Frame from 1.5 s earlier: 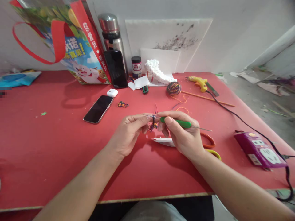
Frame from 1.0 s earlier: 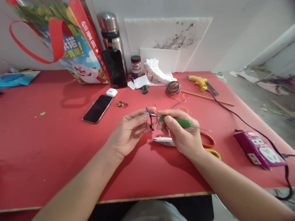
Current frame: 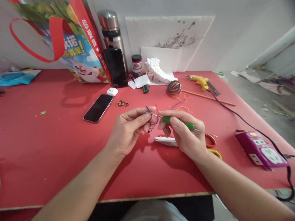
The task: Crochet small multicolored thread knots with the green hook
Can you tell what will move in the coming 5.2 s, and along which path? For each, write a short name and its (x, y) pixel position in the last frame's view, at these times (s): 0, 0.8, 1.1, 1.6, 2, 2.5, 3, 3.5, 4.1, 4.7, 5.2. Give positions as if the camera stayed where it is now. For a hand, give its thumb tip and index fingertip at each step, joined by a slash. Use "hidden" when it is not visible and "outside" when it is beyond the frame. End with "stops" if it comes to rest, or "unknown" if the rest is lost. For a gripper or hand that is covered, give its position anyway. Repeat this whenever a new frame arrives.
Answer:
green-handled crochet hook: (183, 125) (176, 130) (172, 132) (175, 126) (175, 125) (174, 126) (176, 126) (180, 125) (181, 124) (179, 124) (177, 125)
multicolored crochet thread chain: (151, 123) (150, 120) (151, 119) (149, 124) (146, 122) (146, 123) (146, 123) (142, 125) (142, 125) (145, 125) (144, 125)
left hand: (156, 115)/(155, 109) (156, 114)/(152, 104) (157, 115)/(153, 107) (153, 115)/(152, 106) (149, 113)/(148, 103) (149, 114)/(150, 104) (149, 115)/(150, 104) (142, 117)/(147, 106) (142, 117)/(148, 108) (147, 118)/(152, 104) (144, 117)/(150, 104)
right hand: (171, 119)/(161, 114) (164, 123)/(153, 116) (159, 126)/(150, 114) (164, 122)/(155, 116) (162, 123)/(155, 115) (163, 123)/(154, 117) (164, 123)/(155, 117) (169, 124)/(162, 117) (167, 122)/(163, 117) (165, 121)/(161, 116) (165, 122)/(159, 115)

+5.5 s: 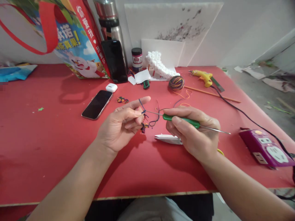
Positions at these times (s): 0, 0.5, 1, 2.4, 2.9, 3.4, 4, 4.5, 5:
green-handled crochet hook: (185, 122) (185, 120) (184, 118) (166, 113) (166, 117) (159, 123) (160, 122) (163, 122) (164, 122)
multicolored crochet thread chain: (144, 123) (143, 124) (152, 125) (136, 115) (141, 115) (141, 118) (141, 117) (140, 118) (137, 118)
left hand: (141, 115)/(150, 101) (141, 117)/(150, 104) (156, 118)/(159, 104) (138, 107)/(138, 92) (142, 106)/(142, 96) (143, 106)/(143, 99) (142, 107)/(142, 98) (140, 109)/(143, 98) (138, 109)/(141, 98)
right hand: (171, 118)/(166, 113) (176, 116)/(173, 115) (174, 111)/(165, 109) (156, 111)/(144, 102) (158, 115)/(149, 106) (150, 121)/(142, 108) (151, 119)/(143, 110) (153, 119)/(143, 111) (153, 118)/(144, 114)

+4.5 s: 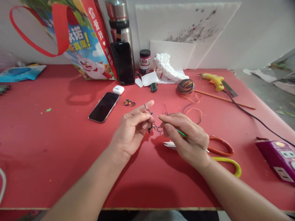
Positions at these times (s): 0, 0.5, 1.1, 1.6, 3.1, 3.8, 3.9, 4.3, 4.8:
green-handled crochet hook: (178, 131) (180, 132) (185, 133) (189, 130) (177, 132) (181, 134) (183, 134) (188, 133) (187, 126)
multicolored crochet thread chain: (151, 124) (149, 124) (145, 128) (144, 131) (156, 125) (140, 127) (140, 128) (141, 130) (155, 126)
left hand: (152, 115)/(154, 102) (150, 115)/(153, 103) (143, 118)/(153, 108) (142, 120)/(153, 113) (161, 116)/(159, 104) (141, 118)/(149, 109) (139, 118)/(148, 111) (140, 120)/(148, 116) (160, 120)/(165, 111)
right hand: (166, 126)/(157, 118) (166, 126)/(157, 122) (169, 128)/(160, 126) (171, 127)/(165, 125) (166, 127)/(160, 116) (167, 131)/(156, 124) (168, 133)/(157, 126) (172, 133)/(163, 128) (179, 122)/(170, 116)

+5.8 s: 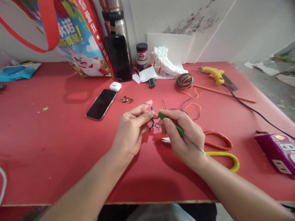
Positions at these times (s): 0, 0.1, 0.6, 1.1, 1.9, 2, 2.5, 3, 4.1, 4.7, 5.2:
green-handled crochet hook: (175, 126) (174, 127) (175, 127) (178, 130) (183, 133) (183, 133) (184, 128) (185, 117) (181, 124) (173, 127) (173, 125)
multicolored crochet thread chain: (152, 123) (152, 123) (139, 125) (138, 127) (135, 128) (135, 129) (135, 129) (151, 122) stops
left hand: (159, 112)/(155, 102) (157, 112)/(155, 102) (140, 112)/(147, 104) (136, 112)/(146, 106) (136, 119)/(146, 116) (135, 119)/(146, 116) (141, 119)/(150, 112) (156, 115)/(161, 104) (155, 110)/(157, 97) (154, 110)/(154, 100) (154, 110)/(154, 98)
right hand: (163, 122)/(157, 113) (161, 123)/(157, 114) (162, 126)/(154, 117) (162, 127)/(151, 121) (167, 132)/(154, 130) (167, 133)/(153, 130) (168, 129)/(159, 125) (178, 115)/(171, 109) (169, 119)/(162, 113) (161, 123)/(155, 114) (162, 122)/(155, 115)

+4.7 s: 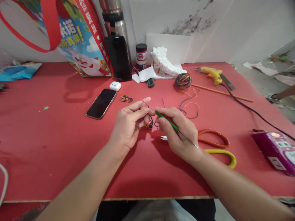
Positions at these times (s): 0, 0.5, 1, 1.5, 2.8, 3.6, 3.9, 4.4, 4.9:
green-handled crochet hook: (171, 124) (170, 122) (170, 127) (166, 129) (166, 129) (168, 129) (170, 128) (171, 129) (172, 132)
multicolored crochet thread chain: (150, 121) (149, 121) (146, 122) (148, 123) (148, 123) (145, 123) (145, 124) (141, 125) (137, 126)
left hand: (152, 108)/(153, 99) (152, 108)/(152, 97) (147, 109)/(150, 98) (152, 110)/(152, 98) (152, 111)/(153, 97) (147, 111)/(152, 99) (144, 111)/(151, 99) (140, 111)/(149, 101) (136, 113)/(146, 106)
right hand: (159, 121)/(153, 111) (160, 120)/(153, 113) (159, 125)/(152, 114) (156, 126)/(148, 114) (158, 124)/(151, 114) (158, 126)/(150, 117) (158, 125)/(150, 117) (160, 126)/(149, 119) (161, 128)/(149, 122)

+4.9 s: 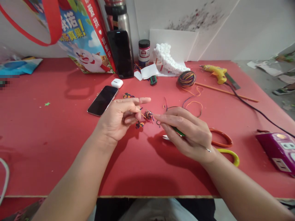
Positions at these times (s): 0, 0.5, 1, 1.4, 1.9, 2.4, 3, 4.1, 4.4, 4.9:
green-handled crochet hook: (176, 130) (178, 129) (178, 129) (181, 130) (184, 117) (185, 116) (183, 109) (180, 112) stops
multicolored crochet thread chain: (140, 123) (145, 122) (143, 122) (140, 123) (149, 121) (155, 117) (157, 112) (154, 117) (155, 118) (156, 120)
left hand: (139, 110)/(149, 103) (143, 109)/(153, 97) (140, 109)/(150, 97) (137, 109)/(147, 102) (155, 112)/(160, 102) (163, 108)/(164, 102) (164, 120)/(167, 118) (155, 103)/(157, 106) (155, 106)/(156, 107) (161, 108)/(161, 111)
right hand: (165, 126)/(153, 119) (166, 123)/(155, 117) (165, 124)/(154, 118) (166, 125)/(155, 119) (174, 113)/(165, 108) (169, 111)/(166, 110) (171, 104)/(166, 101) (169, 110)/(161, 113) (169, 111)/(161, 114) (169, 112)/(162, 112)

